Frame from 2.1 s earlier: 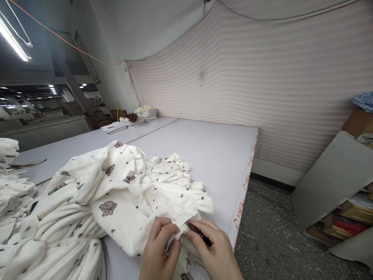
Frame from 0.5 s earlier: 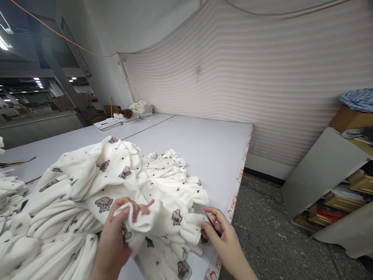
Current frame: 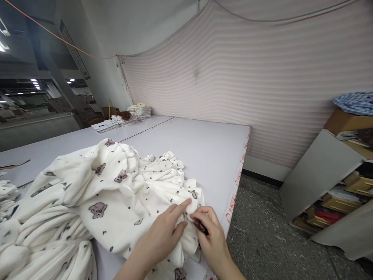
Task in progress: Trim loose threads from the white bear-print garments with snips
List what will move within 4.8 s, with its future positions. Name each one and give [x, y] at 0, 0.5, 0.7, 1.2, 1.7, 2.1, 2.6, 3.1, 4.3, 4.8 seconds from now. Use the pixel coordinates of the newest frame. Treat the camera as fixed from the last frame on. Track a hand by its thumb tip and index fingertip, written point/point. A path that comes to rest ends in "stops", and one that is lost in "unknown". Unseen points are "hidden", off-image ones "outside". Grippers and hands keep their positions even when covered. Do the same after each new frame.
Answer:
black thread snips: [200, 226] [198, 206] [197, 210] [197, 222] [194, 224] [196, 222] [194, 223] [195, 219] [184, 218] [187, 219]
white bear-print garment: [128, 212] [130, 211] [128, 210] [128, 210] [127, 208] [127, 207] [126, 207] [126, 206] [120, 207] [122, 208]
left hand: [180, 219]/[189, 202] [175, 220]/[174, 222] [173, 216]/[170, 209] [172, 220]/[181, 220] [170, 221]/[178, 221] [171, 220]/[180, 220] [171, 220]/[178, 220] [170, 220]/[176, 222] [169, 212]/[171, 214] [161, 226]/[166, 224]
right hand: [200, 223]/[191, 217] [194, 205]/[187, 203] [191, 209]/[187, 210] [191, 222]/[185, 222] [191, 225]/[185, 218] [193, 222]/[187, 217] [190, 222]/[184, 218] [190, 215]/[184, 215] [175, 217]/[172, 209] [182, 218]/[179, 198]

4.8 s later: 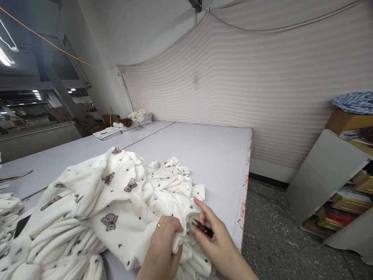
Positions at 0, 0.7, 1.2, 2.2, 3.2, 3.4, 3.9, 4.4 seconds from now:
black thread snips: [202, 228] [228, 246] [218, 232] [192, 257] outside [184, 272] [186, 268] outside
white bear-print garment: [136, 219] [136, 221] [131, 229] [124, 243] [121, 250] [119, 251] [119, 252] [117, 256]
left hand: [176, 236]/[182, 234] [171, 242]/[180, 247] [137, 236]/[144, 213] outside/[163, 269] [166, 261]/[168, 255] [167, 261]/[170, 268] [166, 267]/[167, 270] [166, 275]/[166, 275]
right hand: [196, 226]/[192, 205] [212, 237]/[211, 241] [210, 220]/[210, 229] [189, 256]/[183, 258] [178, 269]/[171, 263] [175, 271]/[170, 269] [172, 271]/[171, 267] outside/[163, 278]

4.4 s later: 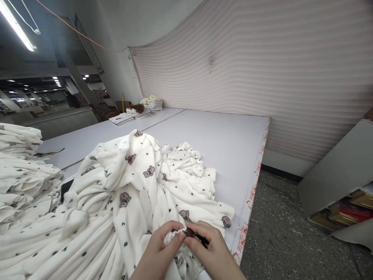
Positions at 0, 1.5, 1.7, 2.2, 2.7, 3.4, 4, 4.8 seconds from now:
black thread snips: [196, 236] [224, 228] [230, 241] [207, 253] [197, 234] [195, 240] [208, 229] [199, 222]
white bear-print garment: [145, 212] [146, 218] [146, 221] [144, 222] [142, 221] [143, 220] [141, 214] [143, 209]
left hand: [185, 229]/[184, 231] [189, 255]/[192, 251] [178, 253]/[187, 252] [183, 236]/[187, 249] [185, 240]/[186, 246] [184, 243]/[180, 250] [153, 234]/[159, 218] [168, 231]/[164, 240]
right hand: [186, 236]/[181, 232] [214, 219]/[209, 228] [217, 239]/[216, 231] [196, 245]/[191, 236] [189, 230]/[189, 234] [193, 238]/[188, 242] [205, 227]/[197, 224] [193, 222]/[189, 226]

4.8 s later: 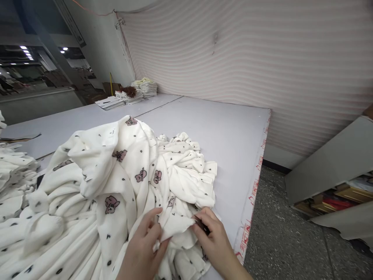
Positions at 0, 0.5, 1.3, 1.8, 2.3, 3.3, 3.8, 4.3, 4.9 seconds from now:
black thread snips: [201, 225] [196, 231] [197, 231] [191, 224] [188, 224] [198, 191] [208, 236] [225, 226] [231, 253]
white bear-print garment: [135, 212] [136, 214] [135, 215] [135, 214] [135, 214] [128, 217] [133, 220] [137, 224] [143, 224]
left hand: [166, 237]/[161, 247] [173, 231]/[179, 226] [172, 233]/[177, 231] [176, 230]/[178, 223] [176, 226]/[180, 222] [123, 252]/[125, 255] unknown
right hand: [195, 225]/[190, 229] [189, 233]/[183, 224] [188, 230]/[183, 228] [181, 218]/[181, 228] [182, 221]/[178, 224] [195, 190]/[189, 186] [199, 241]/[197, 245] [211, 224]/[205, 225] [225, 259]/[215, 251]

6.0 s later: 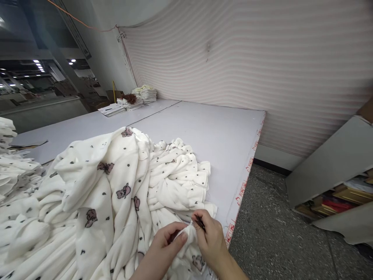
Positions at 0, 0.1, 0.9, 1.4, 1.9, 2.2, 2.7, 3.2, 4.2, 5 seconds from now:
black thread snips: [200, 223] [198, 223] [196, 232] [210, 228] [200, 234] [205, 232] [211, 217] [208, 204] [200, 225] [198, 214]
white bear-print garment: [126, 218] [126, 217] [125, 217] [126, 218] [125, 217] [126, 217] [129, 212] stops
left hand: [188, 233]/[193, 230] [189, 233]/[191, 230] [186, 228]/[189, 225] [187, 234]/[189, 221] [187, 231]/[193, 227] [183, 233]/[191, 222] [187, 215]/[192, 210] [180, 220]/[176, 227] [176, 220]/[181, 220] [183, 210]/[184, 215]
right hand: [198, 223]/[191, 219] [195, 219]/[190, 218] [189, 231]/[186, 224] [194, 231]/[193, 214] [194, 233]/[188, 227] [196, 229]/[190, 229] [203, 211]/[199, 212] [200, 197]/[204, 210] [194, 222]/[189, 216] [188, 209]/[186, 212]

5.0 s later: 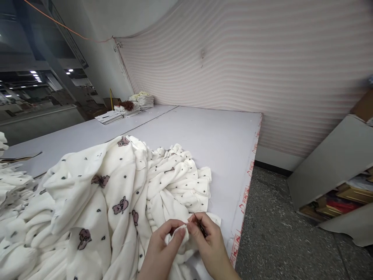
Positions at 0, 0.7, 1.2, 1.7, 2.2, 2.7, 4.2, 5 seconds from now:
black thread snips: [201, 228] [225, 227] [217, 220] [219, 245] [205, 225] [197, 227] [215, 222] [197, 208]
white bear-print garment: [125, 228] [127, 228] [126, 226] [128, 228] [127, 227] [126, 226] [129, 223] [127, 220]
left hand: [185, 225]/[186, 230] [172, 211]/[172, 212] [190, 250]/[188, 232] [179, 238]/[185, 241] [182, 222]/[184, 223] [183, 223]/[187, 227] [178, 236]/[179, 241] [176, 222]/[171, 231]
right hand: [190, 223]/[188, 226] [210, 228]/[205, 219] [207, 214]/[205, 225] [214, 236]/[210, 227] [201, 224]/[197, 217] [189, 222]/[189, 228] [205, 218]/[203, 214] [190, 206]/[188, 210]

